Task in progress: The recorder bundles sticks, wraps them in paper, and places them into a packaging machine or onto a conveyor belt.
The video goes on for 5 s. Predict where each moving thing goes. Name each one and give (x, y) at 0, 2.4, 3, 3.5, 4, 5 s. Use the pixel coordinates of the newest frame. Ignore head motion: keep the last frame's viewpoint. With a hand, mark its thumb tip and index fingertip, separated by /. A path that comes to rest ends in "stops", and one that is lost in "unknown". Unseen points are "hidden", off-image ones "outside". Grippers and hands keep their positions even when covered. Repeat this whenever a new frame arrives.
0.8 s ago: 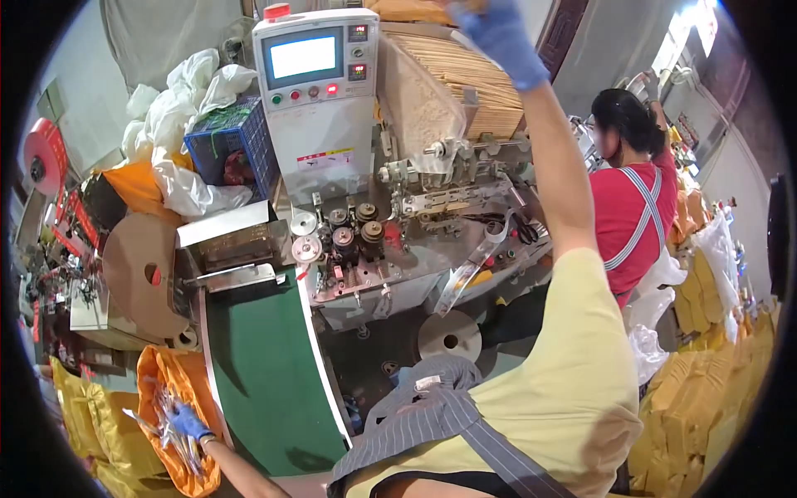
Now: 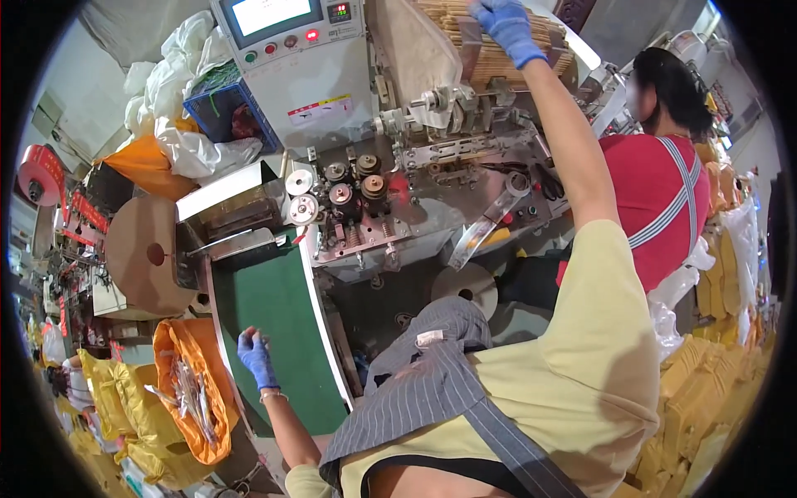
left hand: (259, 331)/(255, 327) (427, 163)/(433, 158) (430, 161)/(436, 158) (428, 158)/(434, 152) (410, 155)/(422, 143) (451, 161)/(442, 149)
right hand: (473, 1)/(478, 5) (486, 164)/(487, 154) (548, 110)/(555, 106) (550, 108)/(551, 99) (524, 187)/(525, 185) (466, 163)/(480, 172)

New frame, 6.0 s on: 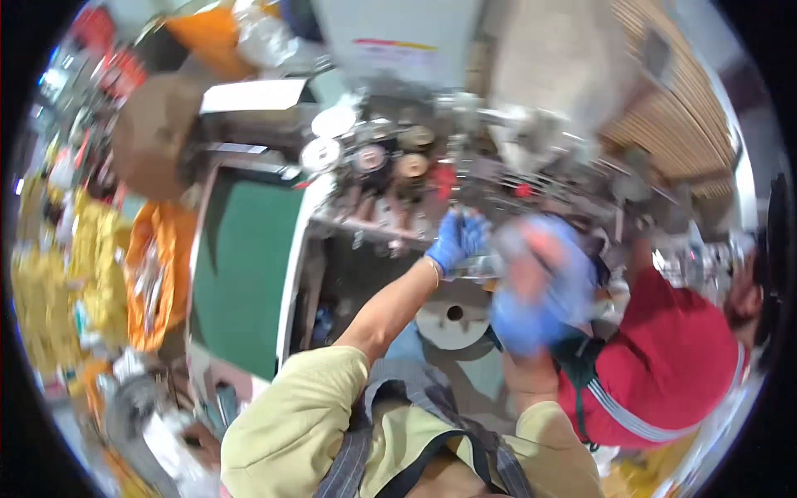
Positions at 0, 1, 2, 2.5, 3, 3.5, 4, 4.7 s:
paper-wrapped chopstick packet: hidden hidden (205, 226) (118, 344) (119, 394) (113, 383) (203, 471) (197, 467)
white paper chopstick wrapper: hidden hidden (249, 233) (185, 309) (159, 344) (160, 350) (223, 442) (176, 360)
pair of bare wooden chopsticks: hidden hidden hidden hidden hidden (127, 334) (157, 290) (201, 342)
left hand: (458, 209)/(479, 212) (246, 275)/(261, 268) (245, 250)/(261, 251) (171, 332)/(183, 305) (175, 378)/(182, 361) (177, 367)/(175, 355) (231, 441)/(234, 437) (189, 375)/(180, 370)
right hand: (516, 235)/(518, 219) (278, 118)/(280, 118) (250, 223)/(254, 227) (172, 280)/(177, 281) (140, 316)/(144, 311) (126, 332)/(130, 334) (127, 263)/(132, 269) (181, 314)/(184, 317)

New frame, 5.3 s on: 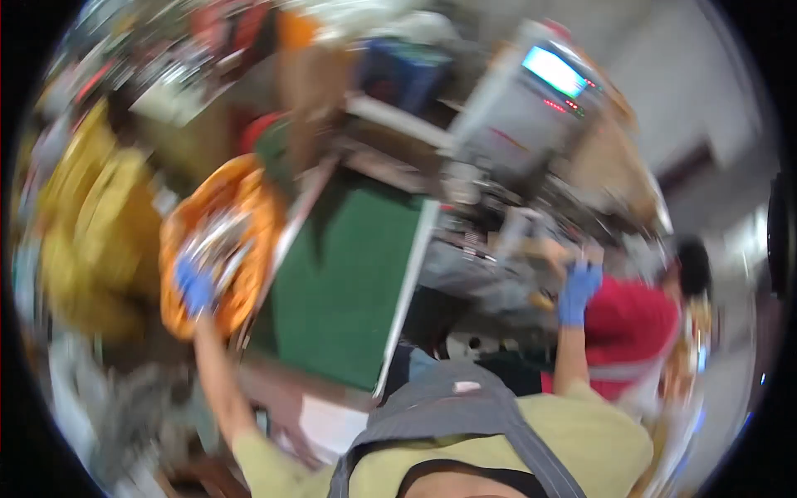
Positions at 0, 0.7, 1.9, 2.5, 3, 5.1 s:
orange woven sack: (222, 247) (220, 254) (221, 278) (241, 261) (221, 265) (228, 273)
left hand: (207, 267)/(186, 256) (213, 337)/(189, 349) (222, 358)/(224, 350) (274, 349)/(275, 346) (152, 322)/(166, 318) (443, 430)/(439, 432)
right hand: (586, 250)/(580, 254) (490, 116)/(497, 101) (241, 304)/(243, 301) (252, 316)/(248, 317) (208, 186)/(215, 173) (458, 291)/(452, 293)

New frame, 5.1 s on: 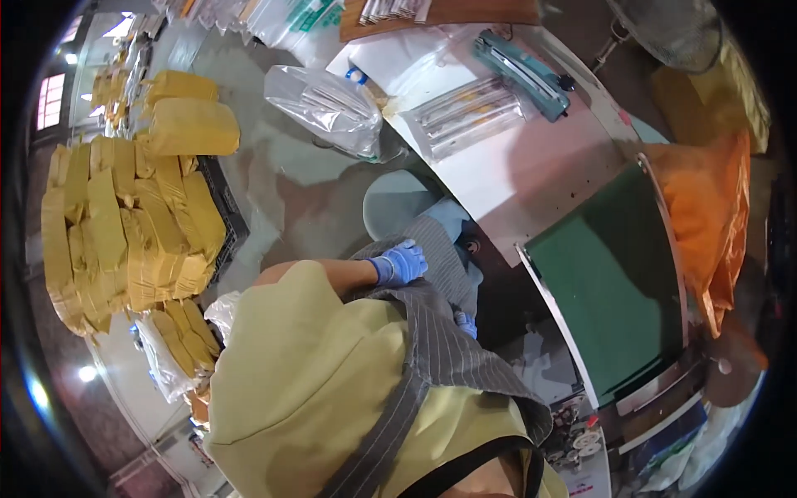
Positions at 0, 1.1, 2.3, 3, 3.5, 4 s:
large clear plastic bag of packets: (326, 110) (326, 104) (279, 123) (311, 107) stops
left hand: (421, 277)/(420, 270) (284, 70)/(279, 67) (219, 91)/(222, 83) unknown
right hand: (515, 374)/(517, 367) (376, 145)/(379, 130) (311, 160)/(317, 153) (451, 357)/(450, 341) (445, 374)/(439, 363) (412, 432)/(407, 429)

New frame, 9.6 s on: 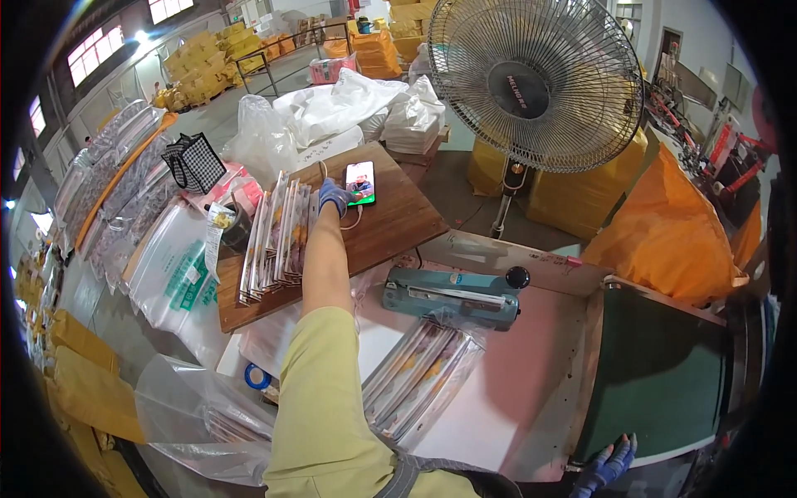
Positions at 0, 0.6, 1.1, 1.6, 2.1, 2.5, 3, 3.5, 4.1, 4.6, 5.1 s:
left hand: (362, 199)/(335, 181) (360, 194)/(333, 181) (283, 228)/(251, 214) (318, 407)/(284, 383) (314, 408)/(279, 386) (313, 405)/(278, 385) (321, 331)/(304, 308) (372, 185)/(352, 173) (369, 188)/(340, 174) (343, 175)/(339, 181) (338, 173)/(340, 187)
right hand: (617, 441)/(630, 434) (617, 442)/(630, 435) (392, 210)/(429, 187) unknown

